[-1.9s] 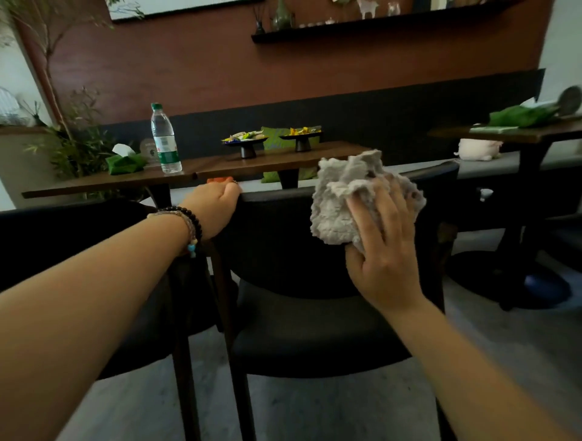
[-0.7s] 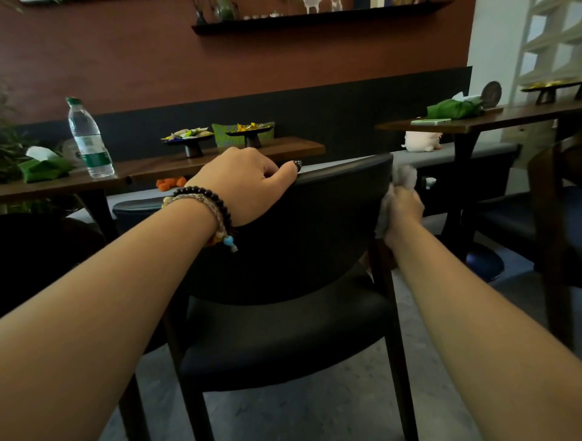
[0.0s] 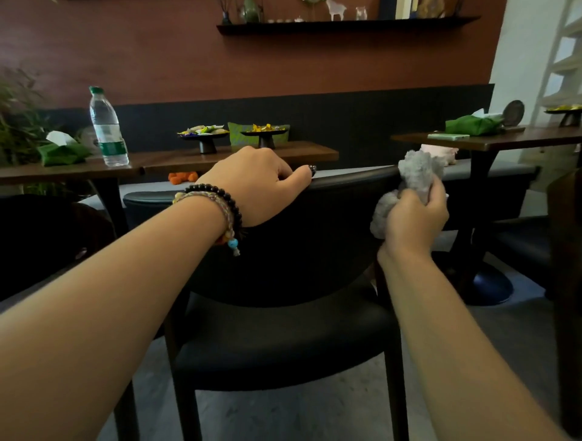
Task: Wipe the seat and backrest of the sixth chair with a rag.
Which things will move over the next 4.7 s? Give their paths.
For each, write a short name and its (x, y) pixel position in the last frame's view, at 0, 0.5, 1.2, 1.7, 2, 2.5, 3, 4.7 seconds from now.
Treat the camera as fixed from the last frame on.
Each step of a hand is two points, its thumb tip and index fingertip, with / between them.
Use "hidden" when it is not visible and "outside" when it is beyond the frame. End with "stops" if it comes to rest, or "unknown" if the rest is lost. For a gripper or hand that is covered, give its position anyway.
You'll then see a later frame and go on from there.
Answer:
grey rag: (409, 186) (393, 234) (307, 236) (271, 275) (260, 270) (257, 277) (332, 233) (323, 290)
left hand: (313, 161)/(291, 201) (312, 160)/(286, 202) (293, 178)/(291, 184) (214, 169)/(188, 205) (213, 169)/(196, 206) (219, 173)/(203, 209) (282, 169)/(264, 199) (286, 166)/(259, 206)
right hand: (407, 194)/(419, 170) (388, 232)/(402, 223) (293, 260)/(293, 221) (271, 291)/(256, 293) (249, 290)/(243, 285) (247, 304)/(243, 304) (318, 247)/(319, 220) (326, 271)/(327, 270)

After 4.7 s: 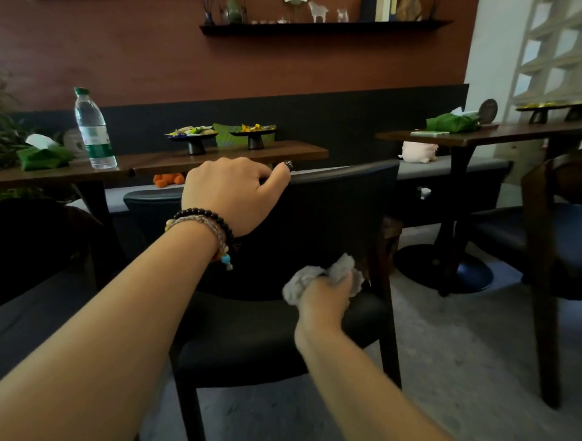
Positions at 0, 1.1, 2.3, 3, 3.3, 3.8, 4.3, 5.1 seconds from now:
grey rag: (323, 279) (269, 274) (204, 335) (205, 348) (210, 342) (264, 329) (270, 329) (309, 311)
left hand: (289, 160)/(263, 200) (214, 235)/(211, 190) (175, 373)/(175, 360) (163, 371)/(174, 363) (191, 366)/(179, 366) (236, 352)/(186, 388) (242, 349)/(193, 390) (252, 351)/(201, 389)
right hand: (326, 260)/(326, 261) (271, 299)/(262, 279) (200, 341)/(185, 324) (199, 360)/(187, 340) (200, 355)/(187, 337) (263, 336)/(245, 319) (270, 337)/(249, 322) (310, 315)/(292, 306)

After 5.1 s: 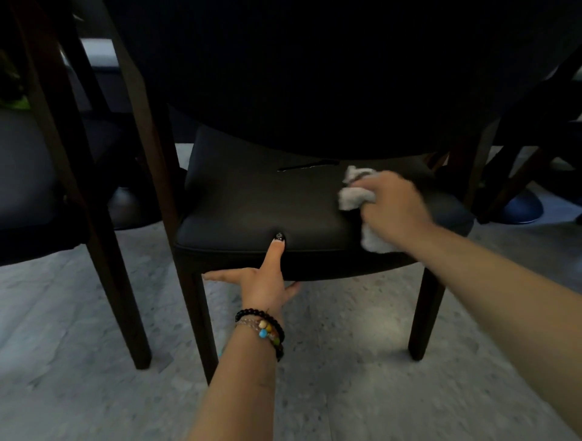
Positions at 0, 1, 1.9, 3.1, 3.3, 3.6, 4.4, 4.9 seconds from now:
grey rag: (364, 202) (483, 245) (410, 274) (168, 254) (174, 254) (212, 269) (230, 251) (215, 266)
left hand: (278, 240)/(208, 276) (279, 244)/(207, 271) (277, 248)/(244, 267) (182, 262)/(165, 250) (188, 267)/(174, 255) (239, 285)/(198, 264) (141, 242)/(232, 262) (176, 269)/(186, 266)
right hand: (365, 206)/(340, 192) (487, 220)/(473, 229) (406, 253)/(399, 236) (259, 218)/(258, 193) (260, 218)/(257, 193) (260, 218)/(258, 193) (247, 301)/(235, 264) (249, 291)/(204, 285)

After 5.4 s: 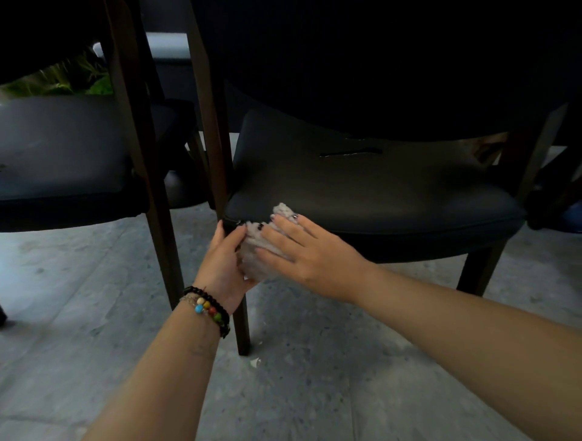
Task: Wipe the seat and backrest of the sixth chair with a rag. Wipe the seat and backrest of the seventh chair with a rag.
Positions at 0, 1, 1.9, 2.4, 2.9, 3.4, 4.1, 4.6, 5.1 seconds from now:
grey rag: (266, 244) (305, 244) (515, 250) (494, 182) (374, 190) (362, 199) hidden outside outside
left hand: (245, 225)/(242, 210) (246, 220)/(252, 232) (304, 223)/(306, 235) (304, 224)/(306, 238) (305, 221)/(308, 236) (302, 219)/(323, 238) unknown
right hand: (289, 258)/(262, 236) (316, 264)/(295, 251) (523, 266)/(534, 227) (480, 196)/(508, 159) (378, 183)/(368, 162) (368, 198)/(356, 175) unknown

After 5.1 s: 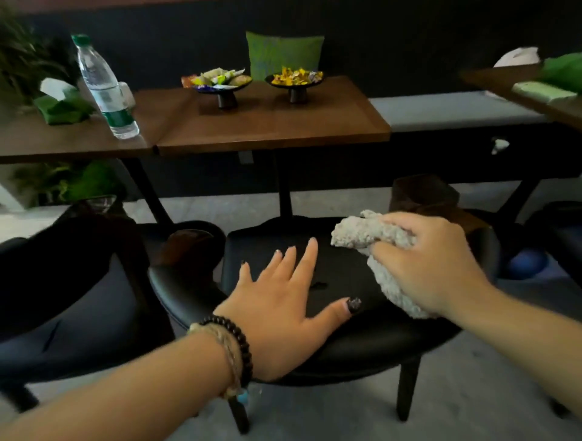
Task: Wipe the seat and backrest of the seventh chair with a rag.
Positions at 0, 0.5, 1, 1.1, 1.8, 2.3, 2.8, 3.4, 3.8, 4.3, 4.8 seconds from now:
grey rag: (382, 255) (372, 260) (363, 285) (348, 278) (233, 296) (224, 283) (218, 268) (214, 235) (215, 279) (240, 305) (263, 311)
left hand: (353, 303)/(317, 235) (329, 287)/(292, 222) (312, 278)/(273, 220) (269, 249)/(235, 203) (199, 233)/(185, 223) (191, 229)/(185, 222) (191, 218)/(186, 224) (187, 214)/(190, 224) (196, 229)/(185, 221) (206, 249)/(185, 223) (199, 254)/(175, 233)
right hand: (375, 245)/(364, 225) (372, 259)/(362, 234) (348, 268)/(347, 266) (336, 264)/(338, 273) (216, 283)/(219, 287) (213, 267)/(211, 277) (218, 250)/(205, 262) (215, 230)/(204, 229) (205, 257)/(204, 272) (229, 285)/(235, 299) (254, 294)/(245, 303)

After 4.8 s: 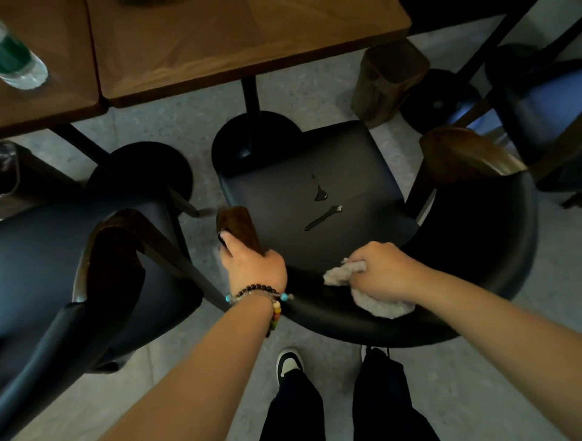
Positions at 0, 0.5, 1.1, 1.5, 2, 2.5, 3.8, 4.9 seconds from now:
grey rag: (366, 291) (340, 280) (316, 272) (330, 267) (359, 284) (334, 288) (368, 263) (445, 225)
left hand: (266, 248)/(221, 229) (262, 253)/(227, 236) (263, 252)/(231, 235) (262, 252)/(228, 235) (264, 253)/(229, 236) (275, 249)/(233, 211) (329, 260)/(316, 244) (335, 264)/(318, 251)
right hand: (348, 277)/(343, 287) (330, 268)/(318, 271) (293, 260)/(286, 259) (313, 258)/(310, 265) (341, 272)/(325, 270) (320, 281)/(303, 275) (348, 252)/(358, 254) (426, 219)/(428, 216)

